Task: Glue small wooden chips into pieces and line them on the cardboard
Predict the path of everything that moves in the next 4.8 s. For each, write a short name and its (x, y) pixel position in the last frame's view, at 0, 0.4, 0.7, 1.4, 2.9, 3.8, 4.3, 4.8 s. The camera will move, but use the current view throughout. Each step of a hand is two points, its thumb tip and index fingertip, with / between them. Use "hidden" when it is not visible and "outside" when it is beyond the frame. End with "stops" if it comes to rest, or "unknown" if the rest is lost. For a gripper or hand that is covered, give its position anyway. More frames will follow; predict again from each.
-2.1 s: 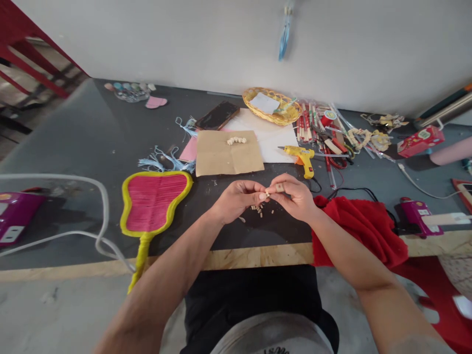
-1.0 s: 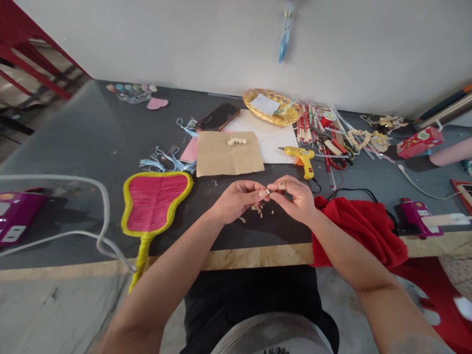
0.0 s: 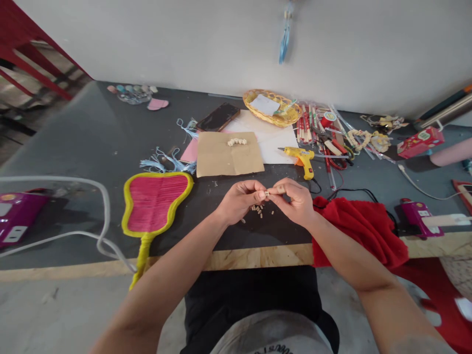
small cluster of glued wooden chips: (266, 194) (266, 194) (266, 190) (267, 192) (268, 190) (267, 190) (267, 190) (259, 181)
left hand: (269, 194)/(263, 197) (269, 194)/(264, 197) (267, 194)/(265, 192) (268, 194)/(266, 193) (268, 193)/(267, 192) (269, 192)/(266, 193) (269, 192)/(267, 192) (259, 181)/(258, 185)
right hand: (270, 195)/(268, 196) (269, 195)/(267, 196) (267, 197)/(266, 188) (270, 195)/(269, 192) (270, 192)/(266, 190) (270, 194)/(267, 192) (270, 192)/(268, 192) (279, 184)/(281, 187)

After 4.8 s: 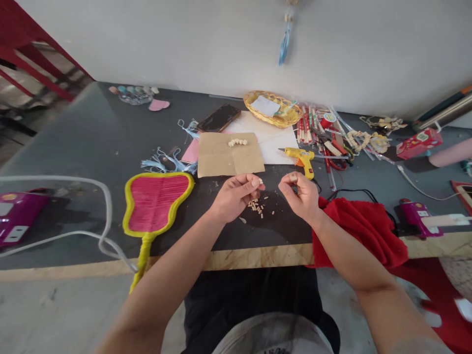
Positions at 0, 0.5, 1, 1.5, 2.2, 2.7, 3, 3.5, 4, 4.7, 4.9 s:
yellow hot glue gun: (302, 157) (302, 157) (308, 149) (300, 154) (283, 176) (284, 175) (285, 175) (285, 176) (285, 176) (297, 160) (300, 156)
small cluster of glued wooden chips: (260, 181) (251, 174) (252, 179) (241, 171) stops
left hand: (260, 181)/(259, 185) (250, 176)/(249, 178) (251, 182)/(253, 182) (239, 174)/(242, 175) (243, 174)/(244, 175) (244, 173)/(244, 176) (243, 173)/(244, 176) (243, 175)/(244, 176) (243, 173)/(243, 175) stops
right hand: (280, 184)/(281, 187) (309, 159)/(314, 156) (309, 160)/(312, 155) (295, 180)/(297, 160) (293, 186)/(283, 192) (291, 187)/(284, 195) (291, 187)/(285, 196) (291, 187)/(285, 195) (291, 187)/(286, 197) (304, 157)/(299, 162) (305, 157)/(304, 161)

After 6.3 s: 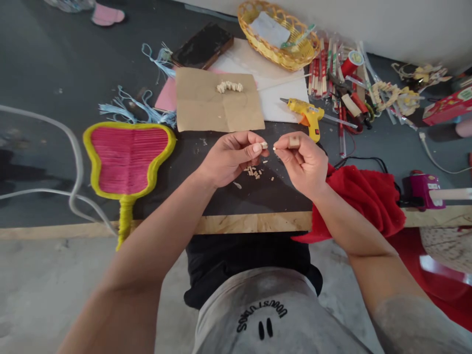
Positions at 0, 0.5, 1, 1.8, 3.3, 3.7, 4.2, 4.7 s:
small cluster of glued wooden chips: (264, 146) (267, 150) (267, 150) (271, 159) (270, 158) stops
left hand: (266, 145)/(263, 146) (270, 150)/(263, 149) (269, 151)/(260, 148) (270, 159)/(268, 162) (271, 158)/(269, 160) (269, 158)/(268, 157) stops
right hand: (278, 150)/(274, 151) (273, 152)/(275, 154) (275, 152)/(273, 155) (269, 169)/(266, 157) (270, 164)/(267, 155) (267, 162)/(266, 149) (267, 164)/(266, 155) (269, 162)/(267, 157)

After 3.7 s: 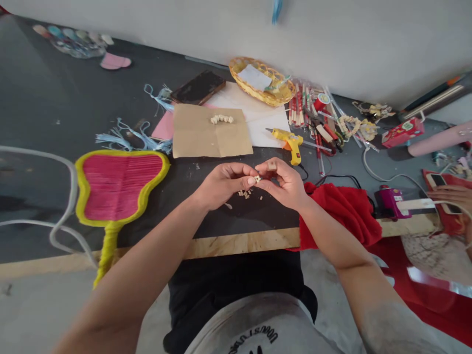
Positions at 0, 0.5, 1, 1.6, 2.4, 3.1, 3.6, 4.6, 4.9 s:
yellow hot glue gun: (290, 141) (290, 141) (290, 141) (290, 141) (290, 141) (290, 141) (290, 141) (295, 132) (294, 129)
small cluster of glued wooden chips: (257, 179) (257, 177) (257, 179) (257, 178) (271, 164) (261, 172) (255, 173) (240, 157) (238, 156)
left hand: (258, 181)/(257, 179) (258, 180)/(254, 179) (258, 181)/(255, 180) (257, 179)/(256, 178) (251, 165)/(251, 172) (254, 172)/(252, 173) (257, 175)/(255, 175) (240, 159)/(239, 162) (237, 158)/(237, 162)
right hand: (256, 184)/(255, 173) (256, 186)/(255, 178) (258, 184)/(256, 179) (257, 184)/(257, 178) (269, 168)/(269, 162) (263, 177)/(260, 172) (272, 168)/(273, 156) (298, 148)/(295, 143) (291, 154)/(300, 141)

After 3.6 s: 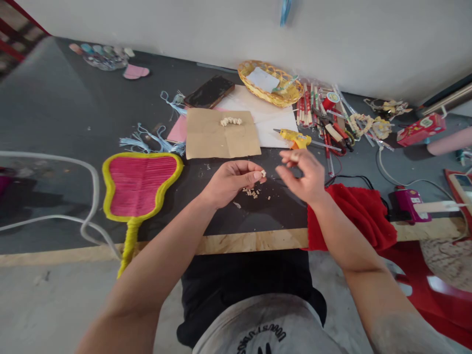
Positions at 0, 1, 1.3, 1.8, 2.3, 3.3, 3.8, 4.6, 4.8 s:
yellow hot glue gun: (298, 140) (302, 132) (301, 129) (285, 149) (283, 151) (282, 152) (280, 153) (303, 140) (303, 142)
small cluster of glued wooden chips: (263, 173) (248, 158) (246, 156) (232, 146) stops
left hand: (265, 175)/(263, 175) (248, 159)/(248, 163) (246, 159)/(246, 162) (235, 146)/(231, 154) (237, 149)/(234, 156) (236, 148)/(234, 155) (237, 146)/(233, 156) (234, 144)/(233, 149) (235, 146)/(235, 151)
right hand: (280, 168)/(280, 156) (305, 147)/(303, 143) (298, 154)/(308, 140) (293, 168)/(284, 159) (288, 169)/(280, 166) (286, 168)/(279, 166) (285, 170)/(278, 166) (305, 144)/(310, 141) (310, 144)/(316, 137)

